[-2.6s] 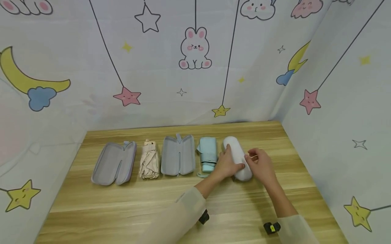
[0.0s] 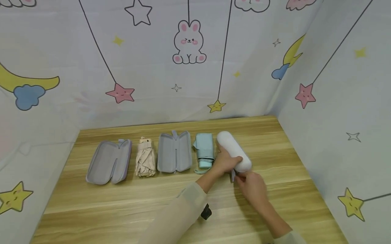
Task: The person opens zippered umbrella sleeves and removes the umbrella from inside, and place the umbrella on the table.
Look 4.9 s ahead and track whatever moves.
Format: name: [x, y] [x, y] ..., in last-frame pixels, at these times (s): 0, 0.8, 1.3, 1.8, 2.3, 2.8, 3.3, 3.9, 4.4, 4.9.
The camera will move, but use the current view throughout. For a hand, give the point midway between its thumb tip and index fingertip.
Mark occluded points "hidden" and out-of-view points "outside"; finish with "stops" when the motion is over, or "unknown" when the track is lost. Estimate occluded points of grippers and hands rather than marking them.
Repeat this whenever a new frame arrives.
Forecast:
left hand: [226, 150] [229, 154] [232, 158] [232, 158] [232, 158] [232, 158] [232, 159] [233, 156] [243, 162] [243, 156]
right hand: [231, 176] [231, 172] [231, 173] [233, 176] [236, 176] [239, 176] [241, 176] [243, 170] [244, 167] [248, 161]

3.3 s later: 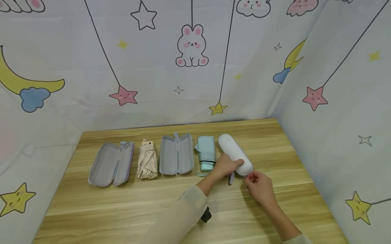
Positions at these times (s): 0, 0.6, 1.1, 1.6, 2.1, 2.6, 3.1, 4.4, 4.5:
left hand: [234, 161] [234, 158] [244, 164] [245, 158] [241, 153] [236, 151] [234, 150] [227, 157] [227, 157]
right hand: [243, 179] [245, 173] [246, 170] [250, 163] [245, 155] [243, 152] [237, 151] stops

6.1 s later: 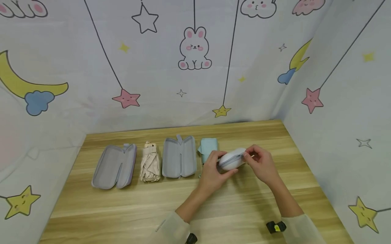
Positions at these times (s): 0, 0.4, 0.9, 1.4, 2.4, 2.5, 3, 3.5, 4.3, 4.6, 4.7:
left hand: [229, 160] [228, 161] [227, 160] [226, 159] [225, 160] [225, 160] [224, 161] [223, 162] [222, 164] stops

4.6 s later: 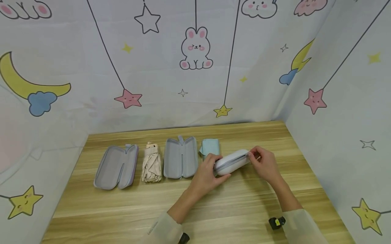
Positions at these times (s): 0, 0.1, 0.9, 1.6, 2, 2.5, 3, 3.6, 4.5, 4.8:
white zippered umbrella case: [232, 162] [232, 162] [234, 164] [236, 168] [237, 169] [237, 169] [235, 159] [229, 154] [226, 151] [229, 150]
left hand: [222, 166] [222, 166] [222, 170] [223, 176] [223, 178] [223, 177] [218, 160] [209, 155] [204, 152] [207, 153]
right hand: [245, 154] [245, 154] [248, 152] [251, 151] [252, 151] [252, 151] [255, 151] [254, 150] [251, 153] [243, 159]

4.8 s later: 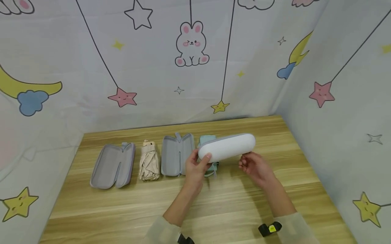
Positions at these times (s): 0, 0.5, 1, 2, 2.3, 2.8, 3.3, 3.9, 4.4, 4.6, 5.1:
white zippered umbrella case: [227, 147] [226, 146] [226, 145] [225, 145] [225, 144] [229, 149] [230, 150] [229, 151] [236, 157] [238, 159] [241, 161]
left hand: [205, 150] [204, 150] [205, 151] [203, 149] [204, 151] [208, 156] [209, 156] [210, 158] [220, 165] [225, 167] [232, 165]
right hand: [241, 155] [235, 157] [230, 158] [231, 158] [233, 157] [236, 158] [235, 159] [242, 153] [244, 151] [245, 151] [243, 148]

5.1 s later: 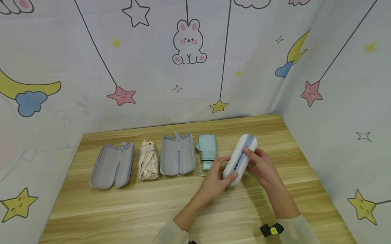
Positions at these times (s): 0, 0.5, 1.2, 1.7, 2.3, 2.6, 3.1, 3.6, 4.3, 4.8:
right hand: [242, 147] [240, 146] [244, 143] [246, 141] [248, 141] [247, 142] [246, 143] [249, 145] [250, 139] [235, 144]

